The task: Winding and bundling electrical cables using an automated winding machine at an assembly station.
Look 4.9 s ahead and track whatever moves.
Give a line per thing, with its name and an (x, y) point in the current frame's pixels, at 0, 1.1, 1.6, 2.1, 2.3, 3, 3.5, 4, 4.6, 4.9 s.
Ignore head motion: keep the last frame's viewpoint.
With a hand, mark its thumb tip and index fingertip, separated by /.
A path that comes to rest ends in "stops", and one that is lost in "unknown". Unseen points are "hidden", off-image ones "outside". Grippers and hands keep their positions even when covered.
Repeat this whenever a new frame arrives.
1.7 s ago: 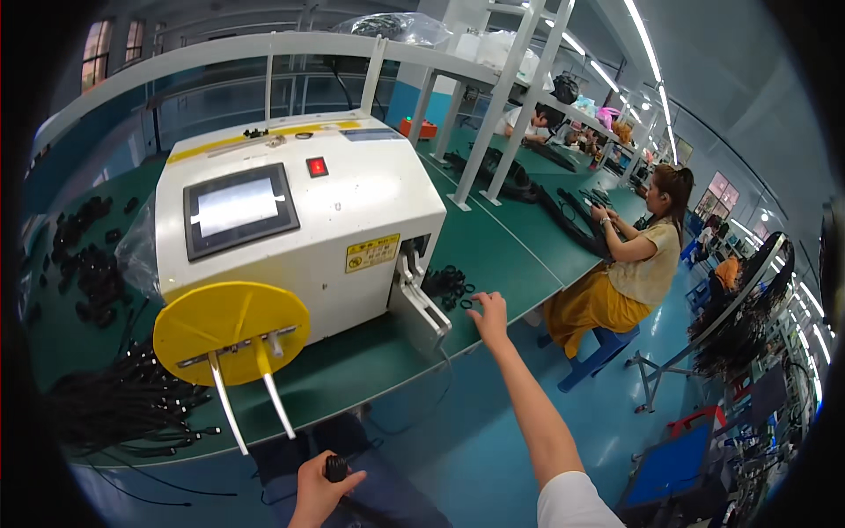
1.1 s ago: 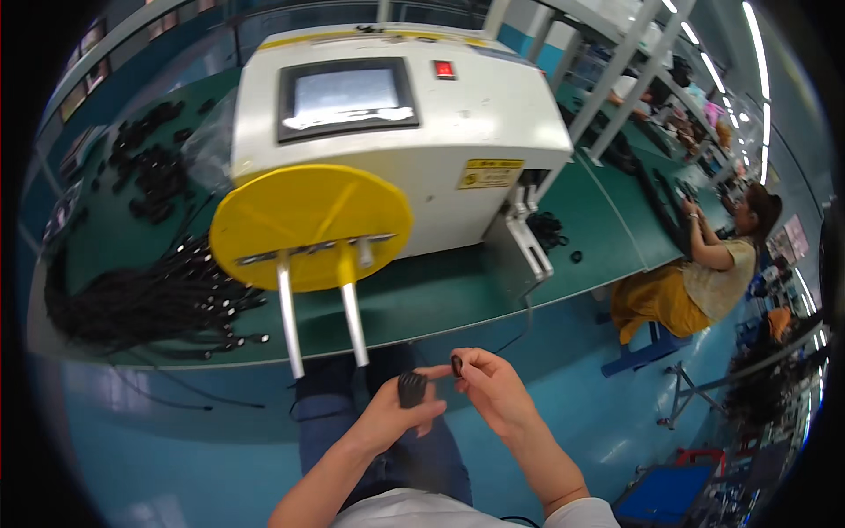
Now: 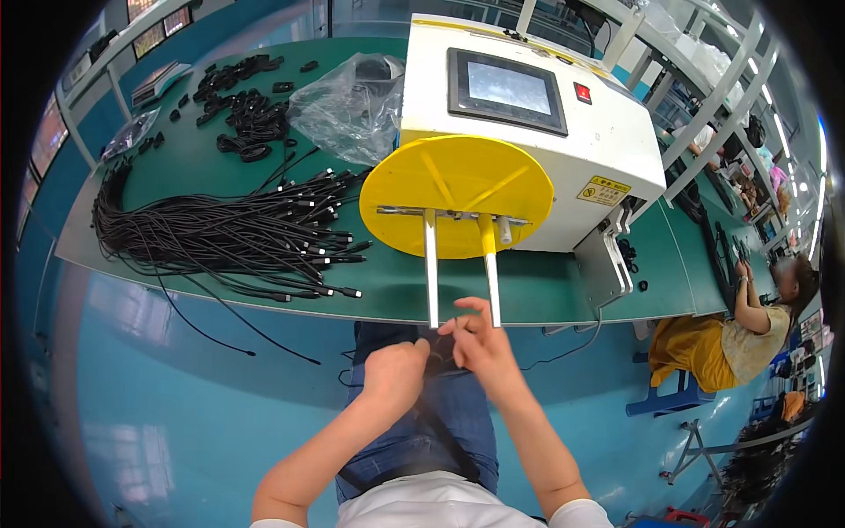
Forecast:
black cable: (433, 356) (424, 347) (425, 352) (449, 354) (447, 360) (451, 357) (453, 345) (448, 358) (442, 356) (438, 355)
small black cable tie: (448, 333) (438, 352) (441, 360) hidden hidden hidden hidden hidden hidden hidden
left hand: (416, 370)/(417, 357) (446, 359)/(428, 345) (458, 379)/(441, 348) (457, 365)/(451, 331) (438, 337)/(444, 324) (445, 344)/(446, 333) (459, 375)/(461, 333) (453, 370)/(464, 349) (449, 361)/(446, 321) (443, 355)/(439, 322)
right hand: (453, 337)/(451, 310) (461, 351)/(456, 336) (463, 344)/(451, 331) (461, 340)/(451, 323) (469, 344)/(457, 326) (472, 346)/(461, 328) (458, 359)/(453, 336) (460, 358)/(459, 360) (456, 360)/(449, 322) (444, 387)/(444, 325)

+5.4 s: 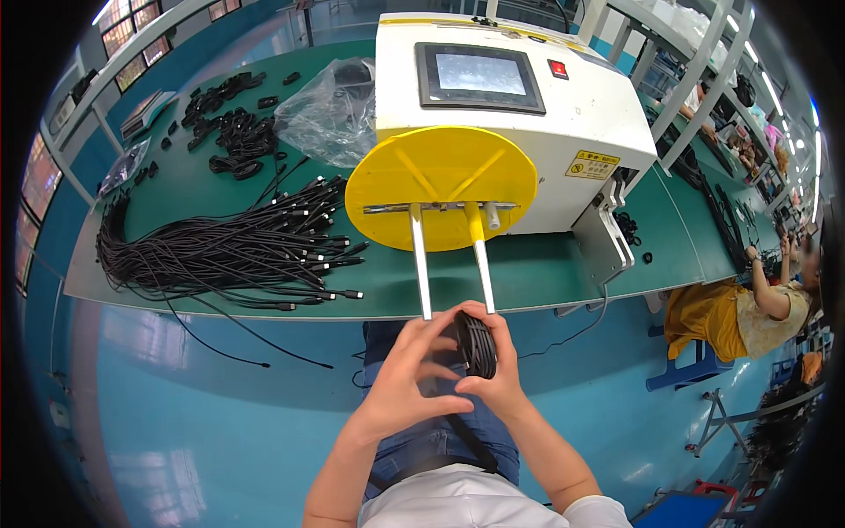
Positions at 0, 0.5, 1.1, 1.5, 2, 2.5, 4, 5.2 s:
black cable: (477, 346) (470, 343) (421, 359) (368, 338) (367, 303) (385, 314) hidden hidden
black cable: (248, 327) (248, 327) (248, 327) (248, 327) (248, 327) (248, 327) (248, 327) (230, 328)
small black cable tie: hidden (470, 341) (421, 357) (366, 336) hidden hidden hidden hidden
left hand: (477, 399)/(456, 313) (466, 393)/(445, 318) (458, 385)/(430, 314) (309, 316)/(365, 300) (326, 275)/(372, 274) (359, 290)/(389, 287) (287, 348)/(279, 344) (230, 323)/(237, 321)
right hand: (440, 388)/(467, 305) (515, 341)/(453, 315) (444, 357)/(429, 347) (430, 347)/(428, 330) (433, 334)/(427, 321) (406, 328)/(402, 313) (423, 296)/(420, 281) (359, 290)/(353, 280)

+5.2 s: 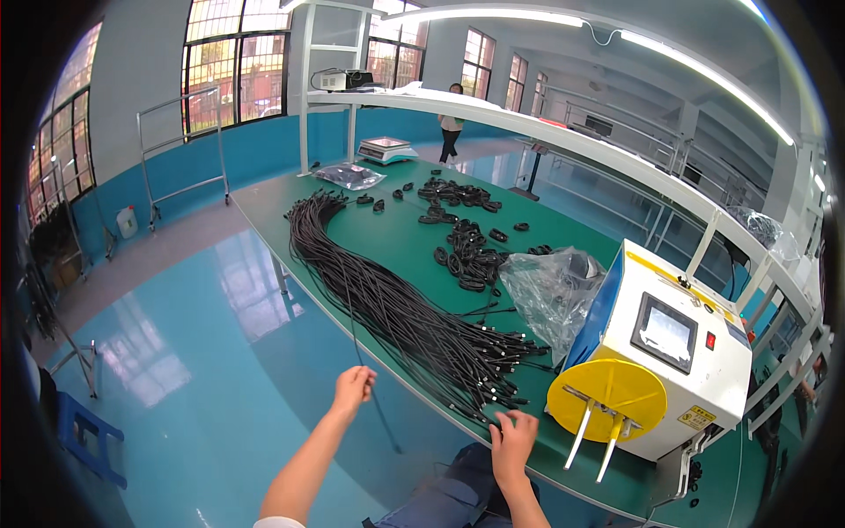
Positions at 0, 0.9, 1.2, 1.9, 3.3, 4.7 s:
black cable: (362, 374) (642, 495) (638, 433) (620, 409) (566, 406) (578, 427)
left hand: (365, 370)/(370, 372) outside/(588, 521) (607, 428)/(617, 422) (608, 401)/(607, 395) (492, 403)/(502, 398) (495, 429)/(514, 421)
right hand: (495, 426)/(496, 417) outside (642, 459)/(634, 458) (607, 433)/(610, 431) (606, 434)/(611, 431) (616, 459)/(615, 455)

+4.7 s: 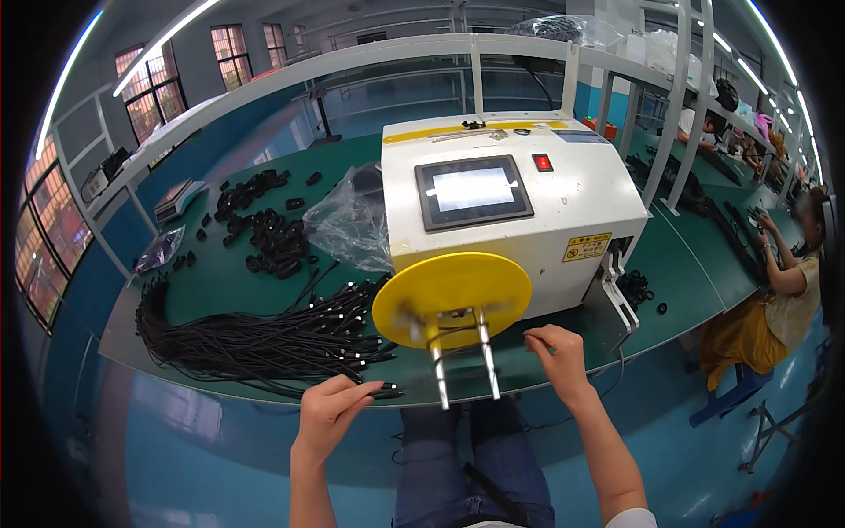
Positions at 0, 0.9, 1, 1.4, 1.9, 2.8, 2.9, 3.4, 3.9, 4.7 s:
black cable: (446, 346) (460, 346) (461, 347) (460, 357) (463, 359) (462, 356) (483, 357) (477, 366) (471, 358) (467, 365)
left hand: (368, 400)/(376, 383) (467, 391)/(487, 369) (463, 398)/(483, 376) (460, 388)/(472, 373) (460, 392)/(472, 377) (469, 422)/(453, 372) (477, 402)/(468, 343) (458, 373)/(456, 331) (457, 385)/(456, 321) (460, 383)/(468, 322)
right hand: (531, 337)/(527, 333) (506, 383)/(501, 372) (505, 384)/(500, 372) (504, 388)/(503, 375) (501, 388)/(495, 371) (502, 395)/(488, 375) (502, 396)/(489, 377) (502, 334)/(497, 317) (481, 324)/(479, 316) (474, 343)/(472, 328)

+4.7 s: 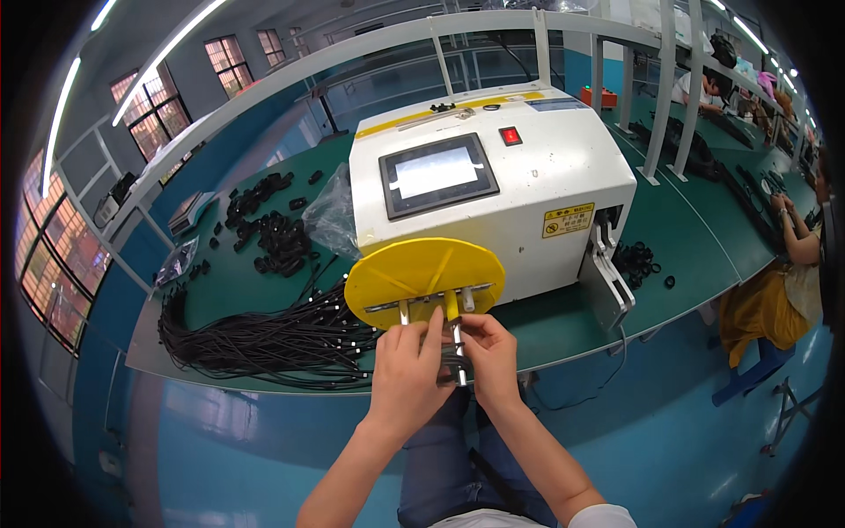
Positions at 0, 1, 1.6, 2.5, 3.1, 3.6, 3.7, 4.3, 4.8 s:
black cable: (448, 351) (455, 436) (460, 440) (455, 428) (447, 428) (444, 427) (445, 428) (447, 435) (442, 426)
left hand: (442, 370)/(440, 309) (472, 457)/(465, 410) (474, 468)/(469, 412) (446, 417)/(456, 408) (435, 411)/(451, 401) (433, 420)/(437, 397) (433, 419)/(437, 395) (456, 427)/(473, 405) (459, 420)/(466, 418)
right hand: (456, 329)/(455, 314) (470, 439)/(455, 431) (458, 455)/(447, 453) (461, 432)/(445, 427) (451, 431)/(443, 428) (450, 440)/(445, 425) (450, 444)/(446, 433) (444, 444)/(444, 438) (531, 417)/(523, 397)

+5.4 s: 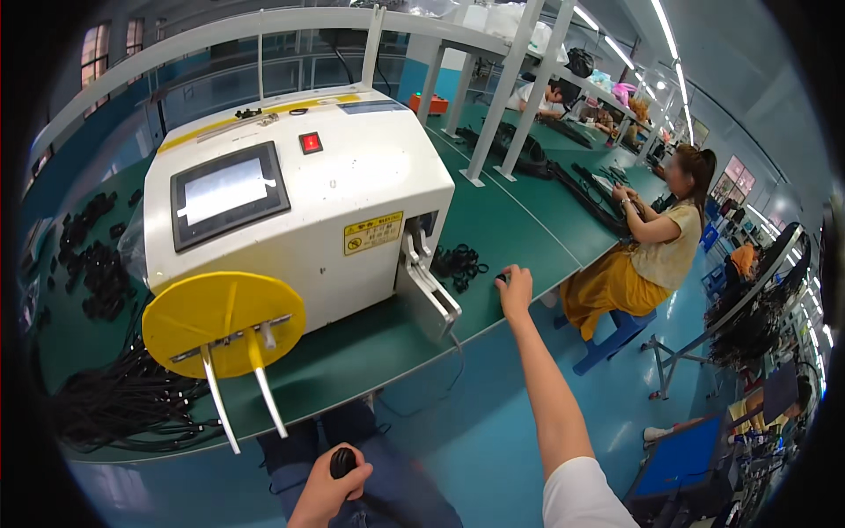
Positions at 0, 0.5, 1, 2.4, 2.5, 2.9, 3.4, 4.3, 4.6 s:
black cable: (342, 463) (345, 456) (348, 459) (332, 453) (332, 445) (316, 448) (313, 462) (314, 444) (312, 443)
small black cable tie: (502, 279) (485, 267) (483, 268) (345, 425) (318, 434) (302, 453) (296, 459) hidden hidden
left hand: (370, 468)/(360, 466) (371, 460)/(364, 460) (371, 458)/(364, 461) (356, 472)/(342, 442) (347, 458)/(328, 428) (333, 461)/(312, 435) (314, 492)/(306, 433) (330, 467)/(313, 427) (329, 465)/(316, 428)
right hand: (499, 278)/(503, 277) (492, 265)/(494, 264) (484, 258)/(487, 257) (358, 424)/(347, 409) (340, 444)/(325, 424) (329, 446)/(322, 441) (324, 453)/(317, 454) stops

